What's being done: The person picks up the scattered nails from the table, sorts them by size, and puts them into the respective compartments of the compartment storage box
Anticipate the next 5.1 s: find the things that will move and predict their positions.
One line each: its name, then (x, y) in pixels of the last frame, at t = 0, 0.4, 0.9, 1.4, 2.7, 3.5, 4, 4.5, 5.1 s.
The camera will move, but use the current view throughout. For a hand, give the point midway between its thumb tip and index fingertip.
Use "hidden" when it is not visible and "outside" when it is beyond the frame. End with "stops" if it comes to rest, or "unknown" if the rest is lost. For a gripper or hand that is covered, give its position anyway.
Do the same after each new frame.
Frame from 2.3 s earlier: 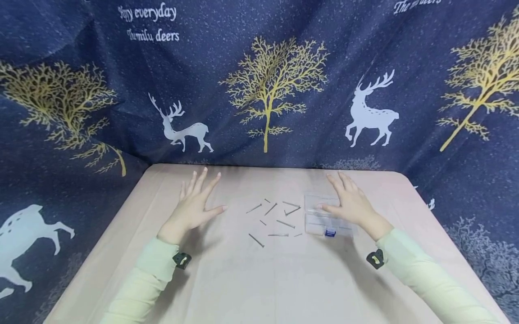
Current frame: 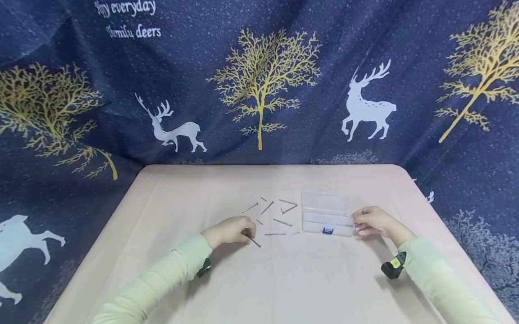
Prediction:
long steel nail: (254, 241) (253, 242) (252, 244) (251, 244) (253, 239) (271, 224) (293, 221) (307, 211) (314, 209)
left hand: (250, 242) (248, 242) (247, 243) (247, 244) (248, 237) (263, 224) (283, 219) (299, 210) (312, 206)

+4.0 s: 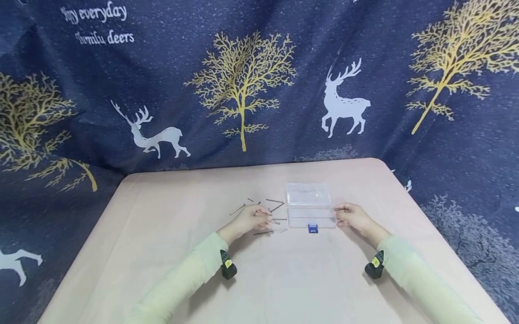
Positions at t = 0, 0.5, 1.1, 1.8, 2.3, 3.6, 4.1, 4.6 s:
long steel nail: (279, 219) (292, 208) (300, 206) stops
left hand: (269, 218) (285, 208) (297, 203) (275, 195) (253, 198) (242, 205) (239, 202) (239, 198)

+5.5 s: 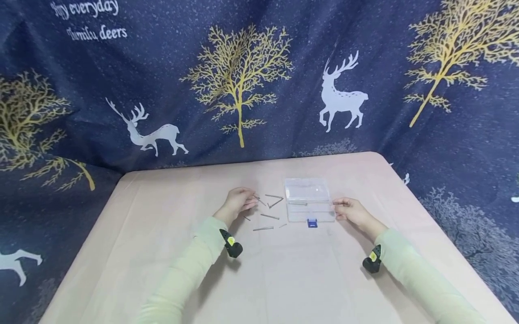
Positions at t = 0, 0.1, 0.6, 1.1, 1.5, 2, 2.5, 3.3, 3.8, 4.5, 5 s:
long steel nail: (260, 201) (264, 200) (282, 198) (293, 199) (297, 201) (299, 203) (299, 203) hidden hidden hidden hidden
left hand: (252, 193) (256, 192) (272, 192) (284, 194) (292, 196) (293, 193) (273, 186) (251, 198) (251, 208) (250, 213) (250, 213)

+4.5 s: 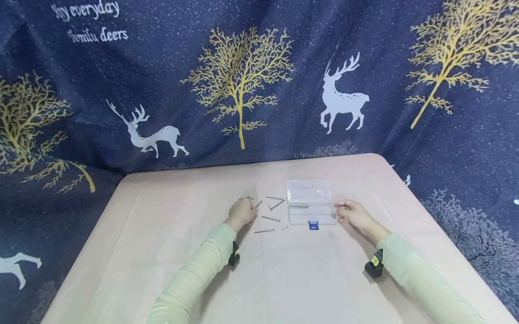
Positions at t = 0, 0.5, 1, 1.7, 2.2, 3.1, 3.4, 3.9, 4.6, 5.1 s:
long steel nail: (258, 205) (256, 204) (258, 206) (253, 203) (253, 206) (275, 199) (284, 198) (294, 201) (299, 207) (299, 207)
left hand: (251, 214) (250, 215) (251, 214) (247, 208) (248, 212) (267, 204) (276, 202) (286, 203) (283, 201) (281, 204)

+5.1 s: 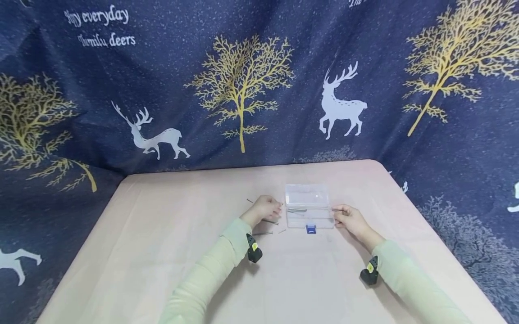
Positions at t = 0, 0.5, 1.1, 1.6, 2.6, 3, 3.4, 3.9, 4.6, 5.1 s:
short thin nail: (282, 231) (282, 231) (282, 231) hidden hidden hidden hidden hidden (283, 213) (293, 213)
left hand: (280, 207) (283, 206) (280, 219) (281, 230) (282, 232) (277, 230) (276, 228) (276, 224) (283, 216) (291, 213)

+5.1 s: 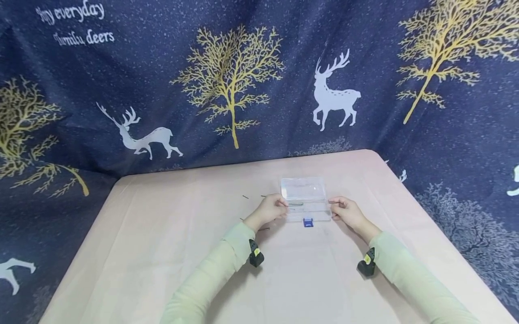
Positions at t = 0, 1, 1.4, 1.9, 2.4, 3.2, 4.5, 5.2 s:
short thin nail: (289, 208) (299, 218) stops
left hand: (287, 209) (268, 204) (253, 204) (243, 216) (240, 222) (241, 220) (240, 218) (241, 215)

